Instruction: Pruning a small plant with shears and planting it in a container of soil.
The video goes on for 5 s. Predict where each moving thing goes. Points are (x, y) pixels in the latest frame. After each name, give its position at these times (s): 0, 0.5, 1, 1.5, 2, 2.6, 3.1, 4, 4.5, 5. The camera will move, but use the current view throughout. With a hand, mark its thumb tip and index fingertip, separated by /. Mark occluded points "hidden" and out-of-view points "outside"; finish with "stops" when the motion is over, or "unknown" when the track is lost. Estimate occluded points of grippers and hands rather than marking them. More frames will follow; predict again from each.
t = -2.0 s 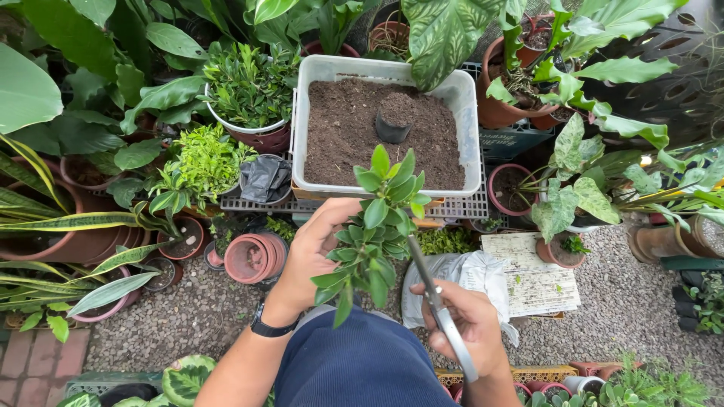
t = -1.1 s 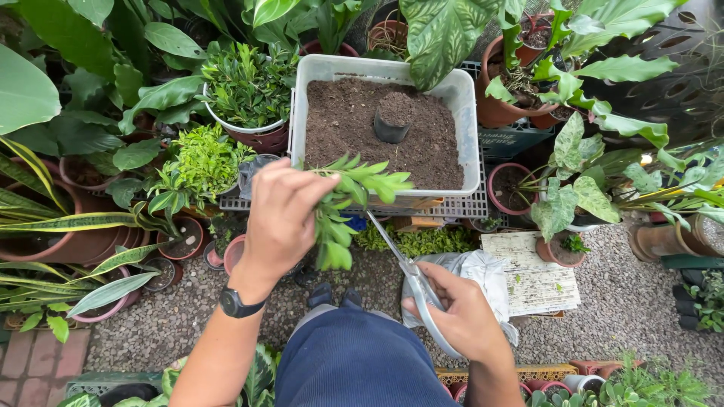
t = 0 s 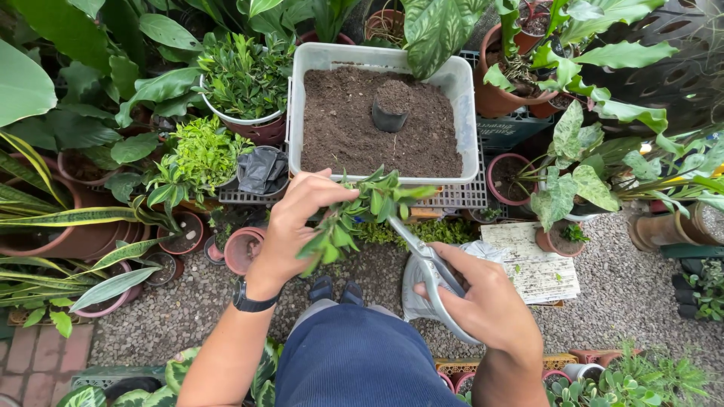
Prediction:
leafy green plant cutting: (362, 209) (346, 196) (394, 218) (408, 217) (353, 180) (373, 191) (392, 197) (403, 195) (400, 189) (400, 188)
silver metal shears: (425, 254) (428, 235) (452, 226) (447, 225) (467, 292) (445, 310) (429, 283) (437, 276) (443, 267) (444, 270)
left hand: (342, 212)/(353, 193) (342, 209)/(345, 173) (354, 220)/(366, 171) (397, 247)/(402, 223) (349, 226)/(350, 212) (351, 231)/(361, 222) (351, 234)/(361, 212) (353, 227)/(364, 196) stops
right hand: (419, 289)/(430, 249) (400, 254)/(416, 223) (421, 251)/(436, 214) (404, 241)/(427, 213) (450, 329)/(430, 267) (422, 330)/(415, 283) (413, 308)/(420, 265) (418, 299)/(430, 264) (424, 289)/(438, 254) (424, 297)/(443, 252)

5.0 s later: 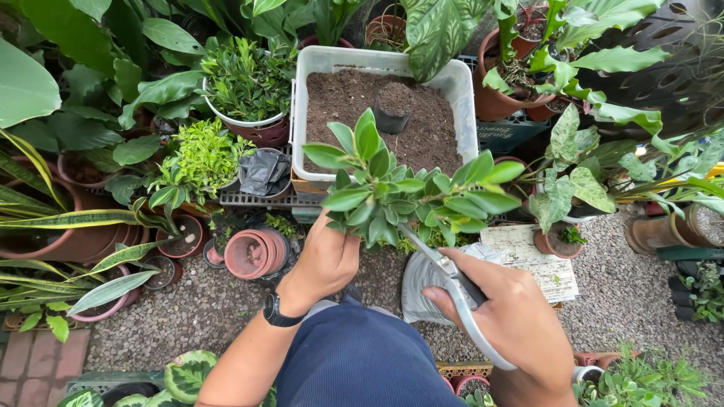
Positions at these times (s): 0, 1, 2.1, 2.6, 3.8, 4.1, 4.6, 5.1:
leafy green plant cutting: (404, 190) (404, 186) (400, 187) (403, 185) (386, 210) (383, 211) (373, 213) (370, 216)
silver metal shears: (448, 270) (463, 268) (460, 261) (461, 258) (455, 271) (452, 274) (443, 279) (448, 288)
left hand: (355, 223)/(370, 199) (362, 223)/(372, 200) (362, 224)/(370, 201) (365, 224)/(373, 199) (370, 254)/(366, 218) (371, 245)/(376, 224) (369, 245)/(378, 227) (372, 243)/(378, 220)
right hand: (429, 297)/(446, 253) (443, 294)/(462, 249) (448, 285)/(471, 243) (447, 283)/(472, 246) (431, 306)/(454, 256) (428, 306)/(453, 257) (421, 311)/(446, 263) (425, 315)/(450, 267)

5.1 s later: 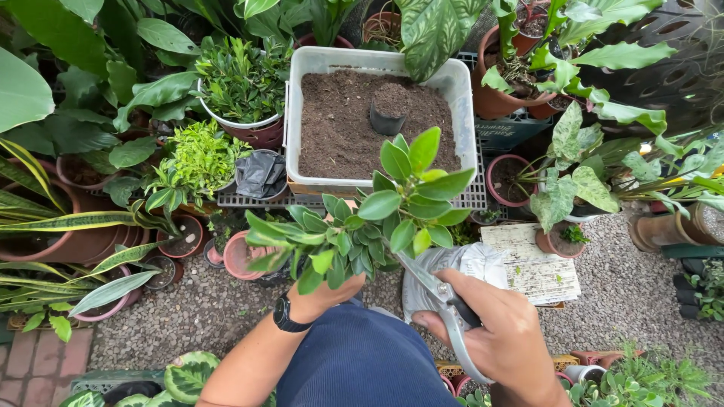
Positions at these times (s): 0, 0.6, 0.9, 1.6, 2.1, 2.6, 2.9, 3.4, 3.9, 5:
leafy green plant cutting: (364, 218) (378, 221) (379, 183) (399, 165) (388, 153) (388, 154) (395, 169) (402, 178) (405, 195) (397, 177)
silver metal shears: (441, 293) (441, 280) (448, 291) (457, 277) (440, 311) (429, 288) (444, 269) (443, 263) (443, 281) (464, 288)
left hand: (366, 246)/(371, 223) (358, 271)/(359, 258) (357, 231)/(362, 221) (352, 217)/(359, 187) (345, 209)/(346, 182) (344, 207)/(343, 180) (342, 208)/(350, 183) (343, 214)/(353, 189) (337, 224)/(351, 198) (329, 223)/(347, 188)
right hand: (418, 320)/(443, 272) (418, 310)/(443, 261) (422, 317)/(446, 270) (432, 309)/(441, 264) (451, 339)/(411, 327) (426, 305)/(407, 318) (428, 283)/(441, 283) (425, 274)/(439, 261) (430, 297)/(436, 298) (438, 308)/(439, 273)

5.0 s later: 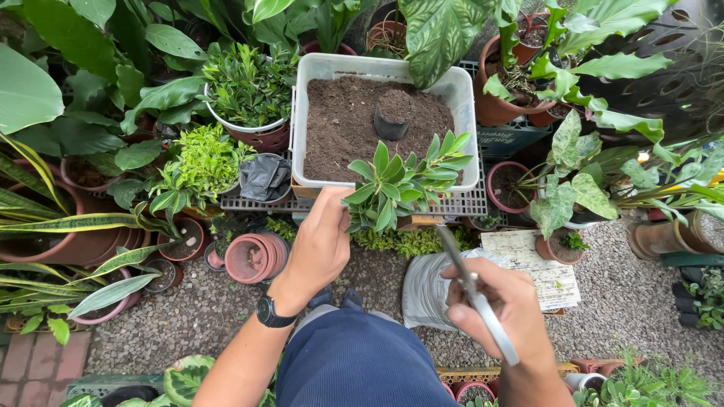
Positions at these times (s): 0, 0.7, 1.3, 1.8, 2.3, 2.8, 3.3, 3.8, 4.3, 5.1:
leafy green plant cutting: (405, 181) (410, 191) (414, 192) (416, 196) (417, 197) (414, 193) (400, 175) (395, 168) (392, 168) (385, 168)
silver metal shears: (472, 289) (442, 284) (441, 292) (441, 301) (440, 304) (449, 306) (439, 306) (419, 294) (416, 287) (425, 285)
left hand: (337, 226)/(356, 191) (351, 217)/(363, 193) (343, 220)/(366, 189) (348, 220)/(369, 192) (351, 225)/(373, 198) (351, 228)/(371, 198) (350, 220)/(360, 191) (355, 214)/(357, 191) (360, 223)/(360, 195) (354, 212)/(353, 192)
right hand: (446, 309)/(446, 275) (452, 303)/(425, 315) (444, 306)/(423, 318) (443, 320)/(424, 327) (442, 322)/(422, 327) (467, 329)/(428, 331) (452, 332)/(416, 317) (416, 312)/(401, 310) (405, 304)/(403, 297) (418, 295)/(409, 299)

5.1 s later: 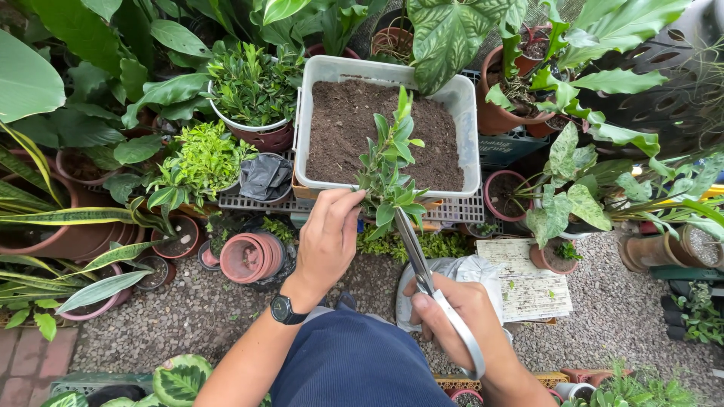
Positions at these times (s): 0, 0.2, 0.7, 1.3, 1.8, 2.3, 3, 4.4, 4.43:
leafy green plant cutting: (390, 167) (391, 168) (391, 164) (366, 158) (356, 178) (359, 155) (371, 148) (410, 166) (411, 166)
silver metal shears: (427, 285) (427, 285) (412, 305) (438, 287) (427, 270) (422, 271) (427, 272) (434, 270) (434, 270)
left hand: (357, 210)/(358, 190) (357, 210)/(357, 190) (360, 210)/(358, 190) (313, 192)/(328, 174) (311, 179)/(307, 165) (317, 188)/(323, 175) (352, 205)/(360, 195) (363, 215)/(370, 209) (362, 215)/(369, 209)
right hand: (419, 295)/(409, 298) (419, 294)/(409, 297) (397, 328)/(413, 323) (426, 305)/(426, 298) (410, 286)/(427, 281) (407, 293)/(420, 278) (413, 293)/(422, 279) (447, 286)/(413, 282) (447, 289)/(412, 280)

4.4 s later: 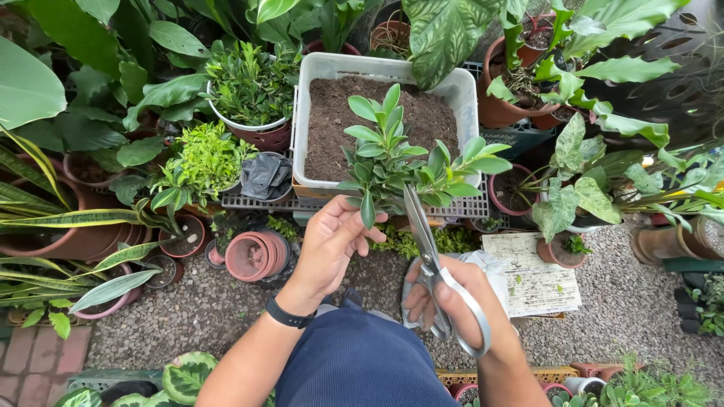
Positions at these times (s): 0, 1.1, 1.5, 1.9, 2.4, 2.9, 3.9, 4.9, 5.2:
leafy green plant cutting: (407, 164) (446, 202) (454, 207) (463, 204) (470, 205) (466, 211) (414, 191) (376, 134) (384, 137)
silver metal shears: (431, 268) (475, 222) (481, 227) (487, 230) (492, 231) (494, 236) (498, 234) (419, 287) (418, 279)
left hand: (359, 214)/(367, 208) (387, 229)/(382, 215) (410, 238)/(405, 224) (416, 258)/(417, 235) (414, 267)/(415, 253) (377, 261)/(379, 254) (405, 261)/(412, 229) (364, 205)/(358, 195) (364, 204)/(353, 194)
right hand: (443, 287)/(410, 278) (424, 242)/(439, 207) (431, 246)/(445, 214) (439, 242)/(443, 226) (443, 243)/(447, 229) (444, 253)/(455, 214) (468, 252)/(468, 218) (403, 301)/(398, 277) (404, 292)/(398, 273)

